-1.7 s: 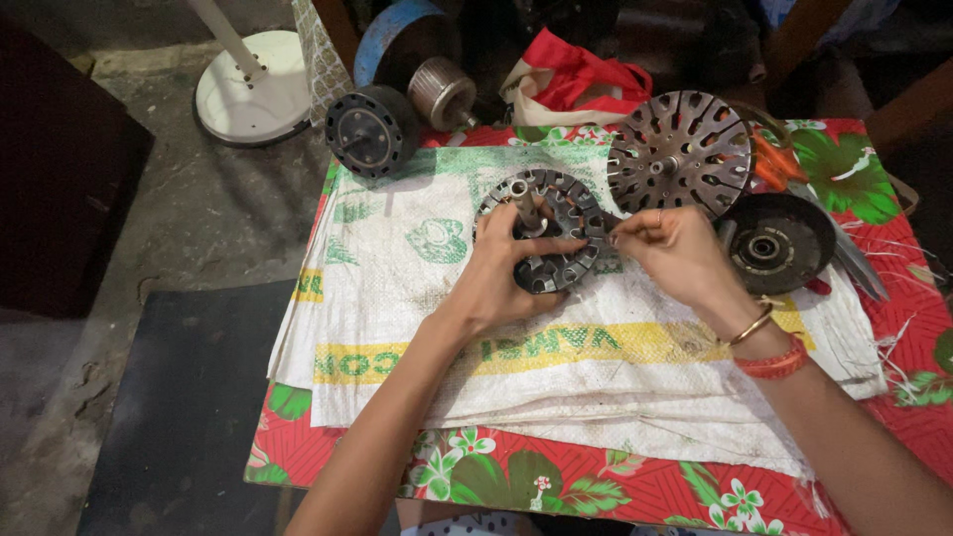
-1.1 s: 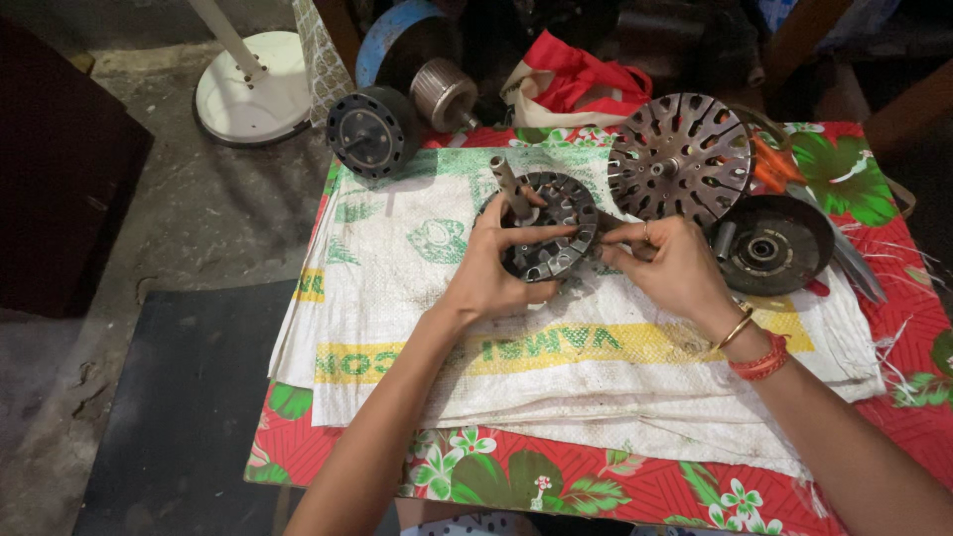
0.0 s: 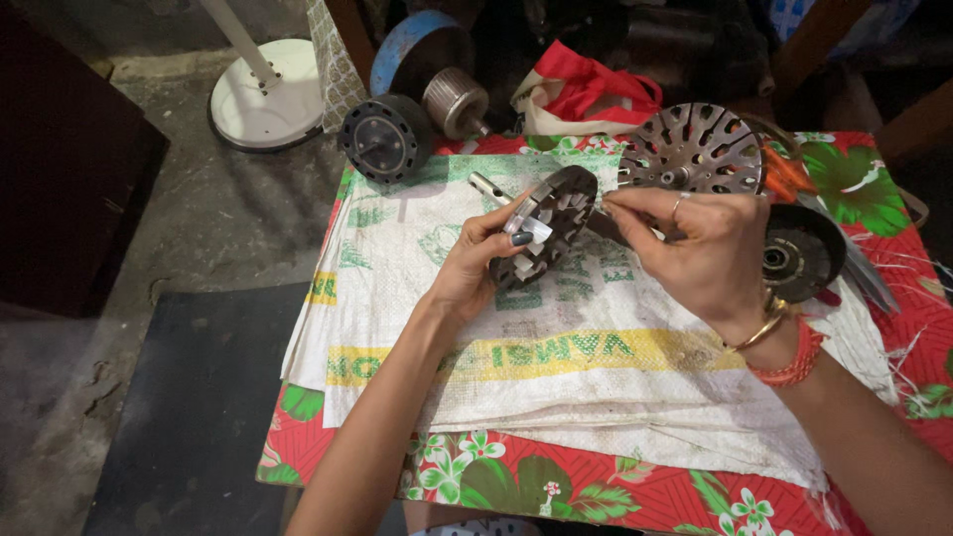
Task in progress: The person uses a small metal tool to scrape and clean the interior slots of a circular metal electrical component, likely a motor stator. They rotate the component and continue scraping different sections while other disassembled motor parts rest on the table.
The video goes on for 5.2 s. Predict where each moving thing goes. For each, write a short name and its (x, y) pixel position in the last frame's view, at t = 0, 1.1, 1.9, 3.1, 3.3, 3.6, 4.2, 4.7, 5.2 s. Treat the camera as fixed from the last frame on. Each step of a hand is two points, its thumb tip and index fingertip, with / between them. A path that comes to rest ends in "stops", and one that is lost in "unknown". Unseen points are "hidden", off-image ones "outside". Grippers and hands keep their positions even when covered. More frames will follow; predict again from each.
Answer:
small slotted motor stator with shaft and white liners: (545, 228) (546, 231) (530, 223) (519, 218) stops
thin metal pick: (602, 204) (595, 202) (571, 210) (505, 132) (499, 136) (495, 151) hidden hidden (481, 173)
left hand: (516, 239)/(539, 191) (515, 246)/(545, 188) (497, 217)/(508, 217) (505, 191)/(497, 180) (504, 192)/(498, 180) (505, 192)/(497, 180) (512, 209)/(498, 164) (498, 210)/(491, 166) (496, 209)/(482, 172)
right hand: (614, 209)/(616, 195) (606, 200)/(606, 190) (581, 218)/(581, 209) (514, 136)/(510, 126) (506, 138)/(504, 127) (506, 147)/(501, 136) (510, 165)/(518, 148) (486, 154)/(492, 135) (495, 159)/(491, 152)

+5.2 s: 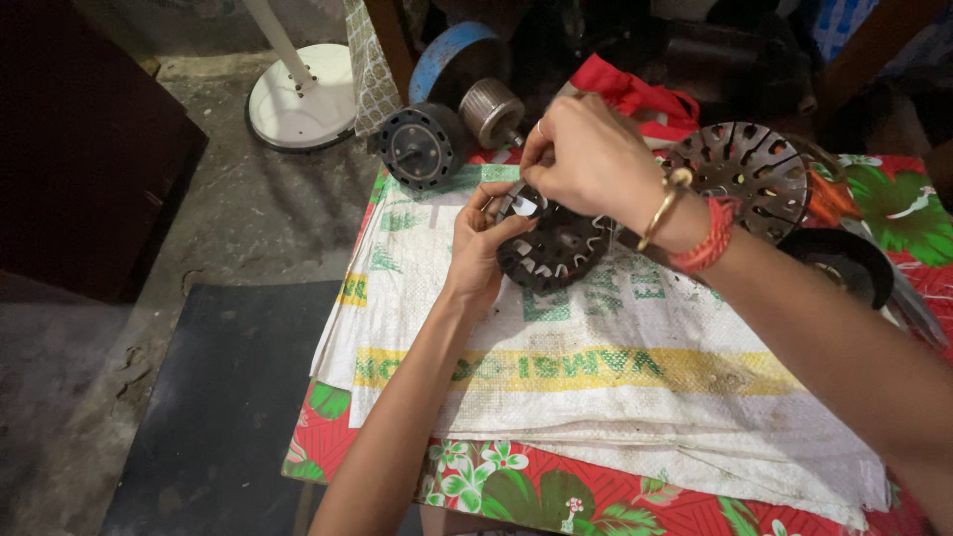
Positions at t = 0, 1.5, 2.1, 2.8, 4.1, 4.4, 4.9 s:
small slotted motor stator with shaft and white liners: (554, 235) (561, 227) (587, 234) (609, 277) (600, 282) (598, 279) (599, 271)
left hand: (530, 220)/(518, 183) (547, 232)/(544, 183) (557, 271)/(589, 211) (596, 329)/(641, 235) (589, 279)/(602, 249) (583, 276)/(599, 243) (612, 274)/(567, 229)
right hand: (534, 171)/(530, 163) (596, 188)/(595, 170) (652, 226)/(644, 196) (673, 290)/(667, 249) (672, 305)/(669, 280) (670, 300)/(663, 282) (659, 285)/(649, 271)

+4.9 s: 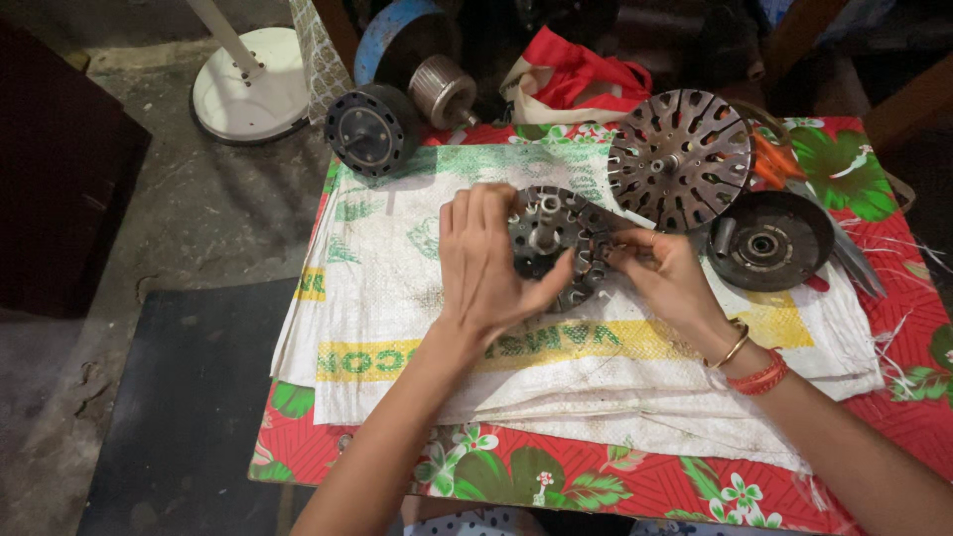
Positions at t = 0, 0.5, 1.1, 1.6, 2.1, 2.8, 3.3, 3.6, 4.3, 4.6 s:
thin metal pick: hidden hidden hidden hidden (633, 249) (607, 252) hidden hidden hidden hidden
left hand: (559, 250)/(510, 209) (569, 318)/(571, 304) (442, 192)/(448, 189) (560, 269)/(563, 221) (535, 237)/(537, 229) (548, 245)/(549, 228) (547, 241)/(544, 227) (564, 251)/(540, 229) (564, 263)/(534, 240) (554, 258)/(536, 241)
right hand: (613, 257)/(603, 244) (609, 261)/(604, 249) (609, 264)/(604, 248) (608, 262)/(600, 247) (627, 256)/(619, 241) (615, 255)/(601, 255) (599, 287)/(572, 255) (602, 295)/(578, 246) (604, 269)/(609, 220) (616, 261)/(610, 272)

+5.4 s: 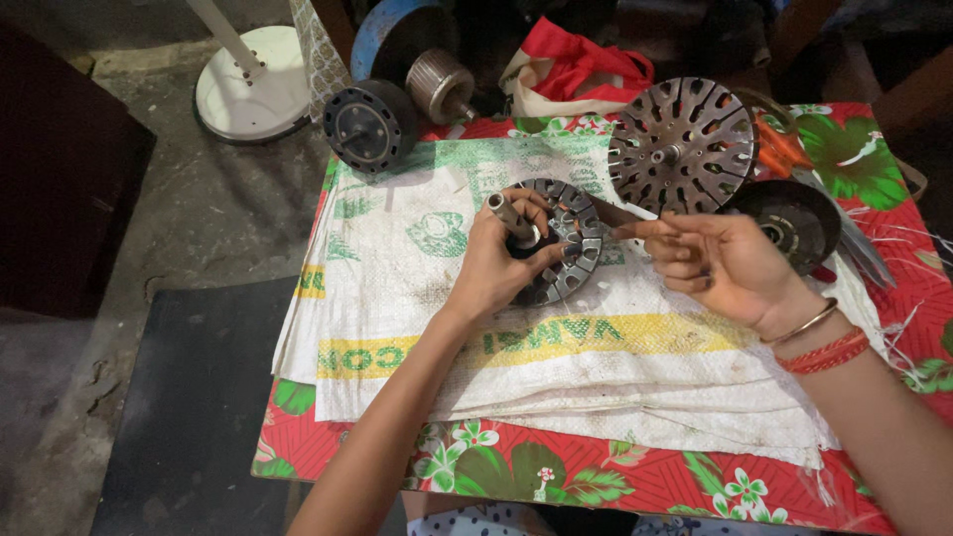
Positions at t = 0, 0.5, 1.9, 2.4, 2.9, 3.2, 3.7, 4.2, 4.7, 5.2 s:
thin metal pick: hidden hidden hidden hidden hidden hidden (604, 260) (654, 254) (636, 257) (622, 239)
right hand: (674, 216)/(622, 236) (660, 238)/(618, 234) (593, 321)/(574, 242) (600, 301)/(571, 243) (606, 283)/(579, 238) (605, 281)/(599, 216) (613, 269)/(613, 269) (659, 235)/(635, 256) (647, 268)/(634, 254) (628, 249)/(629, 238)

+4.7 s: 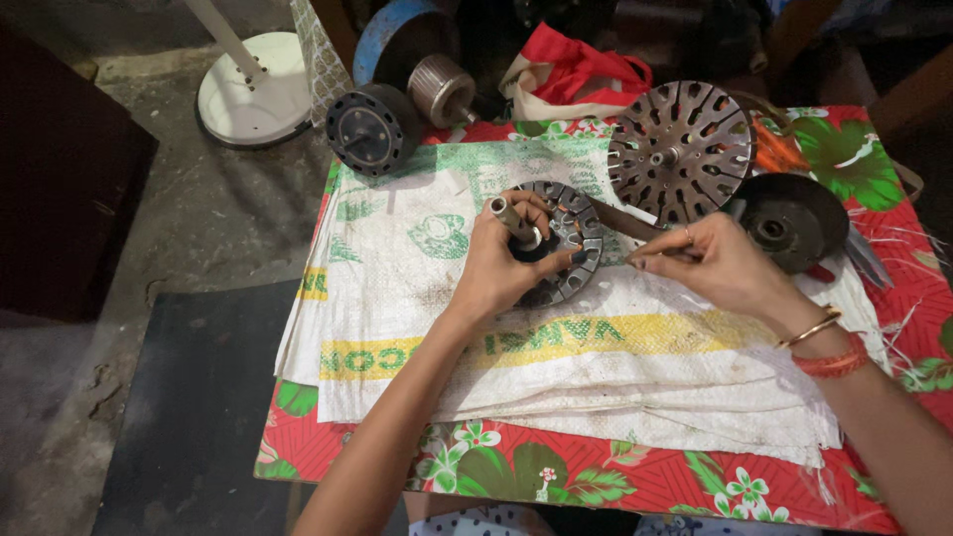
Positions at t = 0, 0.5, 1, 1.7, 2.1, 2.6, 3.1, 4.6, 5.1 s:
thin metal pick: (633, 261) (619, 243) (610, 233) (614, 232) (626, 236) (623, 242) (610, 244) hidden hidden
right hand: (644, 271)/(631, 257) (625, 252)/(626, 242) (621, 240)/(624, 227) (624, 237)/(608, 244) (643, 239)/(608, 244) (639, 244)/(630, 249) (623, 253)/(615, 240) (606, 244)/(598, 233) (584, 256)/(578, 244)

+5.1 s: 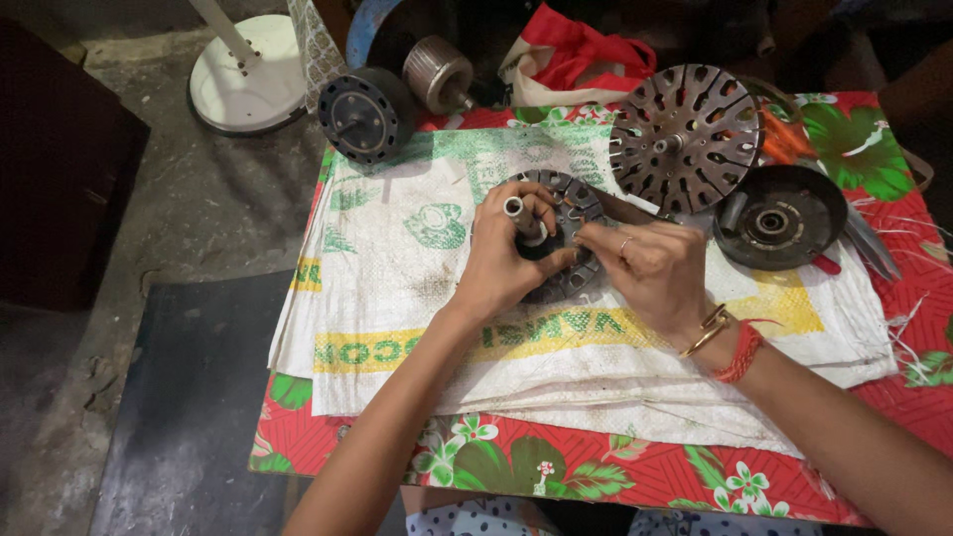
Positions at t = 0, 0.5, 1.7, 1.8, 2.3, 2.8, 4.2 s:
left hand: (575, 260)/(546, 234) (552, 242)/(549, 224) (561, 253)/(535, 219) (561, 252)/(535, 218) (565, 249)/(535, 219) (564, 254)/(536, 222) (537, 211)/(538, 194)
right hand: (589, 246)/(583, 234) (588, 267)/(580, 245) (607, 268)/(586, 220) (605, 266)/(590, 225) (608, 267)/(592, 245) (606, 266)/(602, 240) (598, 281)/(595, 266)

